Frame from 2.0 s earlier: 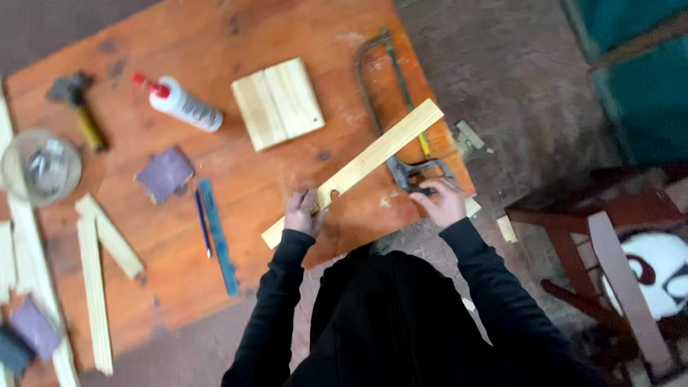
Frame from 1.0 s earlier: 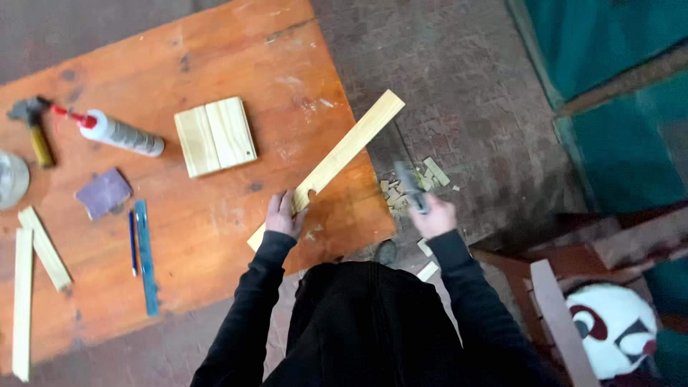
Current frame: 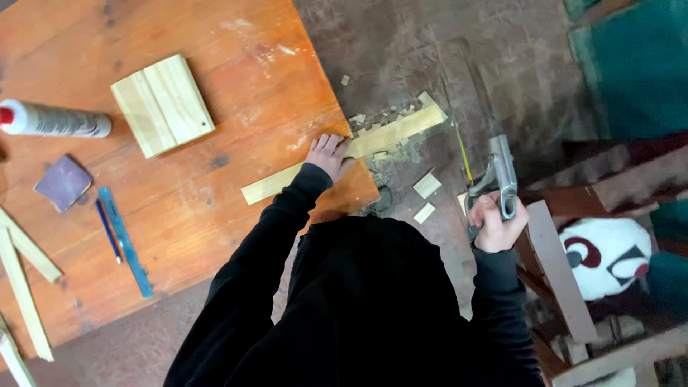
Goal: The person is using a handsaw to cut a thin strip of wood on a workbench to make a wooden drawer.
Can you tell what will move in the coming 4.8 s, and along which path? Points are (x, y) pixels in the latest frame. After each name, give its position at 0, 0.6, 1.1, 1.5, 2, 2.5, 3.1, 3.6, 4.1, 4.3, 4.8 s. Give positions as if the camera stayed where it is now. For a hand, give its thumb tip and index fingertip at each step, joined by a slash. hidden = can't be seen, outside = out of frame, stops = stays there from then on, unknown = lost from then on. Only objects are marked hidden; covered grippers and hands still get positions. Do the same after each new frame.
metal hacksaw: (486, 138) (400, 150) (387, 149) (380, 145) (373, 134) (378, 143) (376, 146) (370, 142) (361, 130) (362, 132) (361, 123)
long notched wood strip: (345, 154) (349, 159) (346, 159) (344, 160) (343, 160) (344, 167) stops
left hand: (356, 159)/(348, 142) (359, 168)/(355, 144) (350, 163)/(351, 148) (354, 161)/(350, 151) (358, 162)/(350, 150) (363, 172)/(351, 157) (360, 167)/(353, 151) (360, 171)/(353, 157) (358, 172)/(350, 159) (352, 167)/(351, 155) (357, 174)/(351, 158)
right hand: (482, 194)/(483, 205) (410, 206)/(415, 224) (401, 202)/(407, 222) (397, 196)/(402, 218) (386, 180)/(396, 203) (394, 193)/(400, 215) (391, 198)/(398, 220) (385, 188)/(397, 210) (375, 181)/(390, 198) (376, 184)/(388, 199) (373, 170)/(378, 181)

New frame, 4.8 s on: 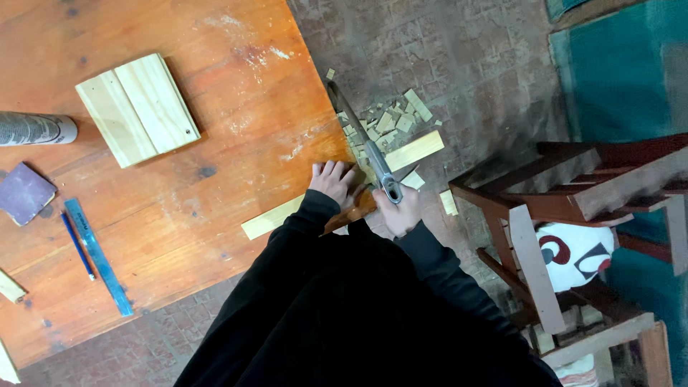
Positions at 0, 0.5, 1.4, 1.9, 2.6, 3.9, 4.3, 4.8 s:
metal hacksaw: (367, 142) (390, 182) (382, 171) (377, 168) (387, 177) (383, 163) (378, 164) (376, 159)
left hand: (358, 191)/(352, 175) (362, 184)/(355, 169) (360, 183)/(355, 168) (359, 184)/(354, 168) (359, 188)/(353, 175) (358, 170)/(354, 170) (362, 183)/(350, 174) (363, 187)/(353, 176)
right hand: (378, 191)/(384, 203) (404, 240)/(414, 263) (386, 225)/(397, 242) (387, 218)/(399, 242) (399, 233)/(403, 251) (393, 215)/(398, 237) (387, 218)/(393, 235) (389, 215)/(393, 232)

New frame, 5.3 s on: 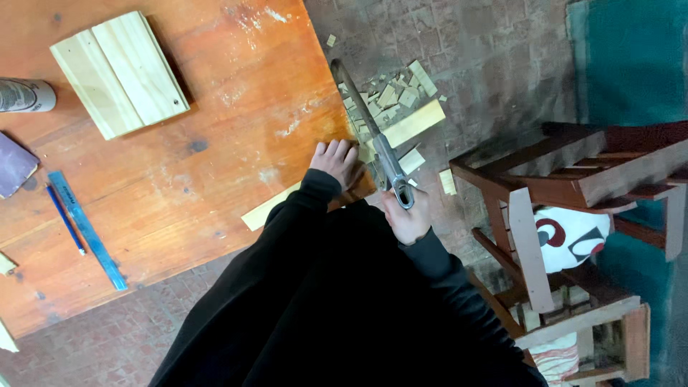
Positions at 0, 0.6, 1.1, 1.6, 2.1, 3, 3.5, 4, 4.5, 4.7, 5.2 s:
metal hacksaw: (375, 134) (376, 133) (377, 144) (382, 157) (389, 169) (369, 130) (367, 126) (369, 134) (376, 141) (362, 119) (367, 128)
right hand: (388, 194)/(388, 211) (387, 190)/(392, 211) (392, 205)/(399, 219) (393, 218)/(403, 240) (404, 229)/(411, 255) (382, 184)/(388, 200) (374, 182)/(382, 191) (380, 188)/(387, 201) (390, 200)/(393, 213) (371, 169)/(378, 182) (376, 183)/(382, 195)

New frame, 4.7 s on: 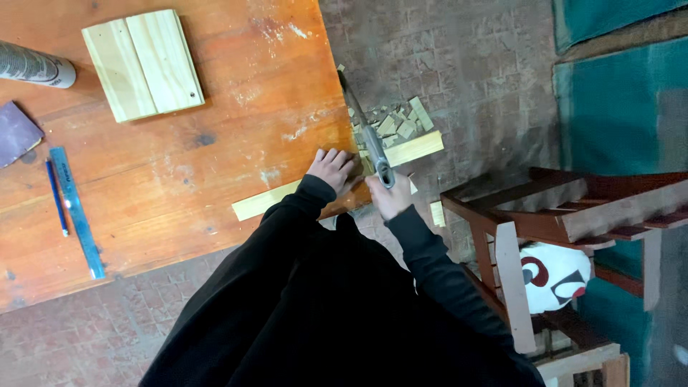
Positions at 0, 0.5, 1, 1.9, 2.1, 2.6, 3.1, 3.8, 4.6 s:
metal hacksaw: (365, 129) (370, 138) (381, 166) (364, 124) (378, 154) (366, 137) (368, 130) (374, 147) (372, 132)
right hand: (369, 177)/(375, 190) (373, 191)/(377, 203) (384, 225)/(386, 241) (367, 173)/(372, 186) (381, 212)/(386, 223) (363, 188)/(373, 201) (368, 184)/(373, 197) (375, 205)/(379, 217) (370, 176)/(377, 184)

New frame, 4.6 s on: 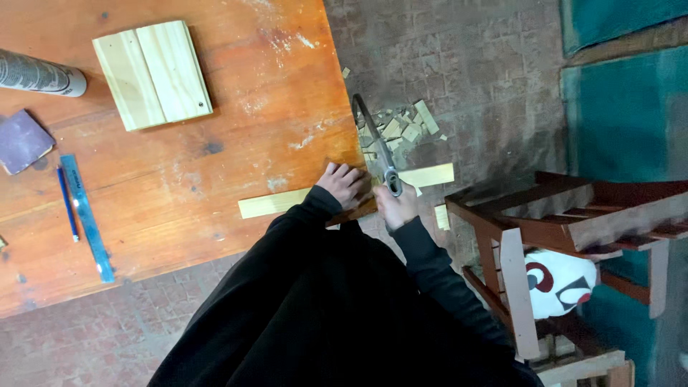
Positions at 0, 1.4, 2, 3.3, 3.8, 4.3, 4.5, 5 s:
metal hacksaw: (377, 145) (402, 150) (401, 198) (405, 198) (387, 164) (382, 155) (391, 156) (387, 158)
left hand: (367, 195)/(359, 187) (359, 187)/(358, 175) (361, 177)/(359, 172) (361, 177)/(358, 171) (365, 176)/(358, 171) stops
right hand: (375, 189)/(382, 197) (408, 218)/(410, 238) (405, 264)/(408, 287) (408, 262)/(417, 290) (392, 215)/(392, 235) (382, 207)/(387, 222) (387, 201)/(400, 225) (384, 206)/(390, 223)

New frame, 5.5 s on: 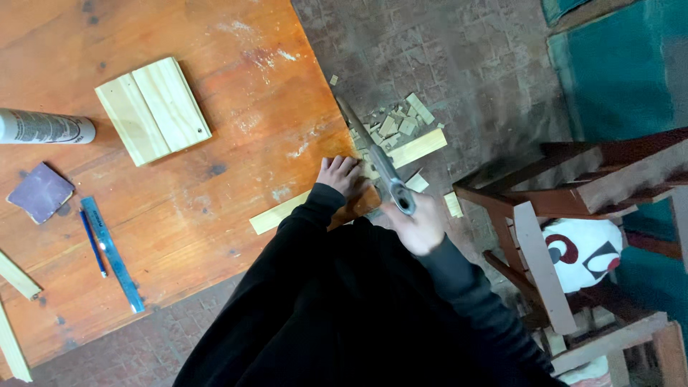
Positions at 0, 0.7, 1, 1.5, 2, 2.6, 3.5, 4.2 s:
metal hacksaw: (374, 151) (387, 160) (376, 138) (365, 119) (387, 160) (364, 126) (365, 123) (394, 165)
right hand: (383, 203)/(396, 219) (408, 218)/(413, 235) (390, 185)/(394, 201) (370, 161)/(378, 173) (401, 219)/(406, 235) (372, 172)/(382, 186) (371, 158)/(378, 165) (407, 225)/(414, 242)

